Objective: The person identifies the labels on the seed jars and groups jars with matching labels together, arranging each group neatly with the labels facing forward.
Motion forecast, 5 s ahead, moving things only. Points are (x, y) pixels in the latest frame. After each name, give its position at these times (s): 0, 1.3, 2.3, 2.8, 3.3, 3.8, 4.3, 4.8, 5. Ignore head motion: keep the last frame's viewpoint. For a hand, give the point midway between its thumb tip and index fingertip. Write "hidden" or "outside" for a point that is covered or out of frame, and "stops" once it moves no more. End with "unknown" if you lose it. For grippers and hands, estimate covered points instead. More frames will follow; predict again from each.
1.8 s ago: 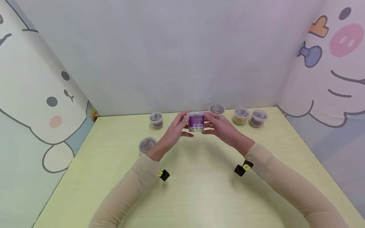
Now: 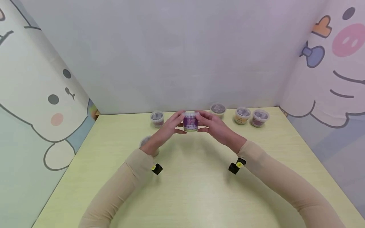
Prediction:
seed jar with purple label: (190, 121) (171, 115) (171, 118) stops
left hand: (186, 113) (167, 114) (168, 119) (169, 116) (170, 117) (170, 117) (168, 115) (181, 114) (193, 114)
right hand: (196, 114) (175, 111) (174, 114) (175, 114) (175, 114) (175, 114) (176, 115) (193, 106) (210, 99)

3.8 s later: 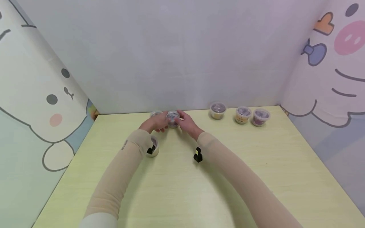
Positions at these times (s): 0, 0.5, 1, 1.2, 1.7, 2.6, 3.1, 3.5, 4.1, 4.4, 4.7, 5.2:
wide seed jar with yellow label: (218, 110) (218, 110) (218, 110) (218, 110) (217, 111) (217, 110) (217, 111) (216, 114) (210, 112) (206, 113) (201, 114) (195, 118)
left hand: (169, 117) (168, 115) (181, 113) (193, 114) (210, 108) (213, 106) (214, 107) (212, 107) (205, 104) (202, 104) (196, 105) (191, 110)
right hand: (175, 114) (176, 114) (193, 105) (210, 98) (222, 101) (225, 105) (225, 105) (222, 107) (215, 105) (210, 106) (206, 107) (199, 112)

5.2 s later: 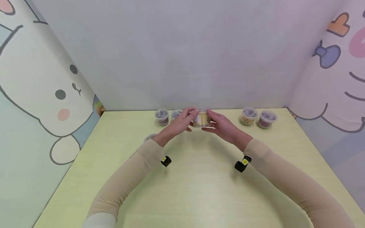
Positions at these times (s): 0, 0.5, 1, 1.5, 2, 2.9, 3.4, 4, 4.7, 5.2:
left hand: (197, 110) (195, 109) (193, 108) (194, 106) (195, 106) (193, 107) (192, 107) (191, 107) (190, 113) (190, 114)

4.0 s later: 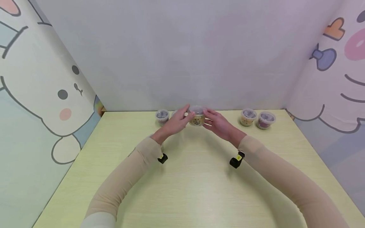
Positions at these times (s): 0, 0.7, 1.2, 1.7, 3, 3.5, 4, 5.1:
wide seed jar with yellow label: (197, 117) (194, 118) (195, 119) (194, 119) (196, 119) (196, 122) (182, 140) hidden
left hand: (192, 108) (191, 113) (191, 115) (191, 115) (192, 117) (192, 121) (178, 138) (216, 130)
right hand: (203, 110) (201, 111) (200, 113) (199, 113) (200, 113) (200, 118) (186, 135) (232, 121)

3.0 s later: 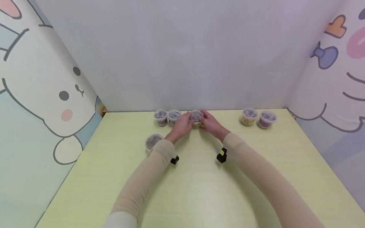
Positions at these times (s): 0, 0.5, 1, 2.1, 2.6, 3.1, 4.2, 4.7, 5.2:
wide seed jar with yellow label: (196, 118) (196, 122) (182, 140) hidden (176, 143) stops
seed jar with orange label: (249, 117) (249, 117) (249, 117) (249, 117) (249, 117) (250, 117) (225, 114) (207, 116) (204, 118)
left hand: (193, 117) (192, 121) (178, 138) (217, 130) (241, 115) (248, 115) (221, 106) (201, 107) (198, 109)
right hand: (201, 113) (201, 118) (186, 135) (232, 121) (257, 115) (257, 116) (233, 107) (214, 109) (210, 110)

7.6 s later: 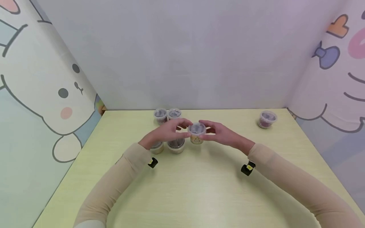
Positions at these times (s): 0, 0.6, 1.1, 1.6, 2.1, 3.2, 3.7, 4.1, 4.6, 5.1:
seed jar with orange label: (197, 133) (194, 141) stops
left hand: (192, 131) (190, 141) (190, 142) (189, 143) (189, 144) (190, 142) (203, 135) (231, 131) (261, 127) (268, 123)
right hand: (200, 130) (195, 139) (195, 139) (195, 140) (195, 140) (196, 140) (210, 131) (247, 109) (281, 109) (280, 115)

